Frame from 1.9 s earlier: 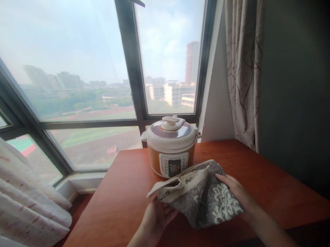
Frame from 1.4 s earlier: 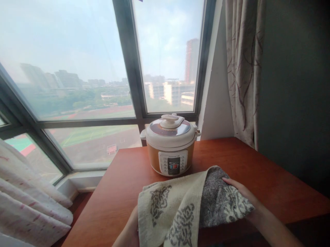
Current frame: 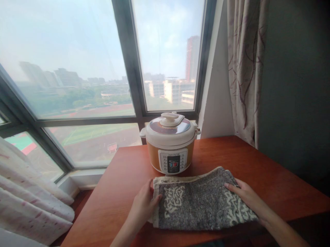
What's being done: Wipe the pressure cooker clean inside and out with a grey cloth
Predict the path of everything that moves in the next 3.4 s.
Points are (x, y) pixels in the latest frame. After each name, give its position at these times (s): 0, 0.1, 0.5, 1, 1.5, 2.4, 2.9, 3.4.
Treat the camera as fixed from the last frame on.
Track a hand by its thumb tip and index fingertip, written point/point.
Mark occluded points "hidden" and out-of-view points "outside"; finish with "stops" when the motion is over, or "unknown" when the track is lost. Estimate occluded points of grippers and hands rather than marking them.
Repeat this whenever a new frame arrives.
grey patterned cloth: (199, 202) (200, 202) (185, 204) (186, 207) (203, 168) (164, 120) (164, 121) (165, 124)
white and gold pressure cooker: (170, 145) (170, 145) (170, 145) (170, 145) (170, 145) (170, 147) (170, 148) (171, 153)
left hand: (158, 195)/(154, 180) (162, 197)/(158, 182) (174, 203)/(172, 187) (163, 194)/(160, 185) (147, 165)/(148, 163) (146, 131)/(146, 133) (146, 132)/(147, 132) (146, 136)/(147, 135)
right hand: (223, 186)/(221, 183) (221, 180)/(218, 179) (173, 207)/(170, 194) (176, 228)/(170, 216) (204, 156)/(202, 153) (157, 114)/(158, 111) (160, 121)/(163, 112) (159, 124)/(164, 114)

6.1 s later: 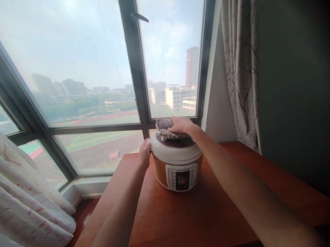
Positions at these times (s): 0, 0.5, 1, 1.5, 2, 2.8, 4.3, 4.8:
grey patterned cloth: (168, 130) (168, 130) (165, 129) (168, 128) (177, 130) (176, 130) (179, 138) (161, 141)
right hand: (167, 130)/(171, 122) (163, 134)/(168, 127) (163, 134)/(163, 125) (164, 129)/(171, 121) (175, 132)/(179, 120) (174, 132)/(177, 120) (177, 142)/(182, 131) (149, 144)/(150, 141)

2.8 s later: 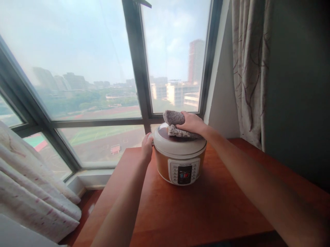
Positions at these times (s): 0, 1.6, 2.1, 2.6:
grey patterned cloth: (178, 124) (181, 133) (163, 135) (171, 141)
right hand: (176, 127)/(180, 115) (180, 137)/(184, 125) (151, 138)/(152, 135) (180, 149)/(176, 136)

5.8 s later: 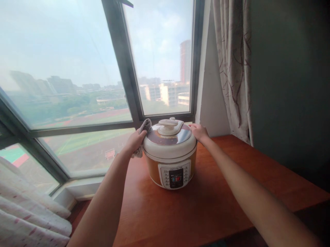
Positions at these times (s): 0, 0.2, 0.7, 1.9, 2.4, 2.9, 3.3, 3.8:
grey patterned cloth: (142, 136) (143, 136) (141, 143) (141, 139) (140, 148) (148, 145) (156, 143) (179, 151)
left hand: (146, 132)/(148, 132) (145, 133)/(147, 133) (140, 150)/(143, 140) (141, 140)/(144, 137) (148, 160)/(140, 145) unknown

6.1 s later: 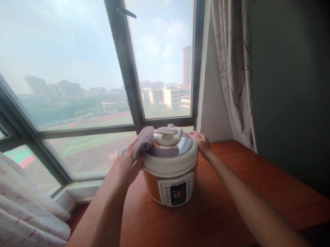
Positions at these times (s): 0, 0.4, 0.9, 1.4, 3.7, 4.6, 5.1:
grey patterned cloth: hidden (147, 137) (165, 123) (142, 136) (174, 126) (167, 126) (164, 124)
right hand: (196, 135)/(189, 135) (196, 135)/(190, 135) (196, 135)/(191, 135) (196, 135)/(190, 135) (195, 127)/(191, 128) (175, 128)/(171, 123) (166, 127)/(164, 122)

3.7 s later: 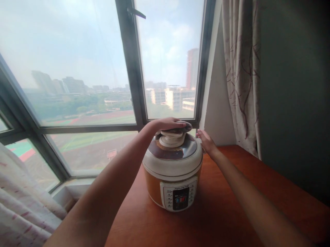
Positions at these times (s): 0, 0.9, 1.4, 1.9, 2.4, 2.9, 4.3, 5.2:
grey patterned cloth: (178, 128) (170, 128) (167, 125) (166, 124) (170, 122) (173, 123) (174, 126) (189, 138)
left hand: (186, 126)/(185, 127) (145, 140)/(149, 139) stops
right hand: (199, 129)/(194, 130) (179, 130)/(174, 125) (170, 129)/(167, 124) (170, 127)/(167, 122) (175, 124)/(174, 119) (175, 123)/(177, 123) (173, 122)/(173, 127) (192, 142)/(188, 136)

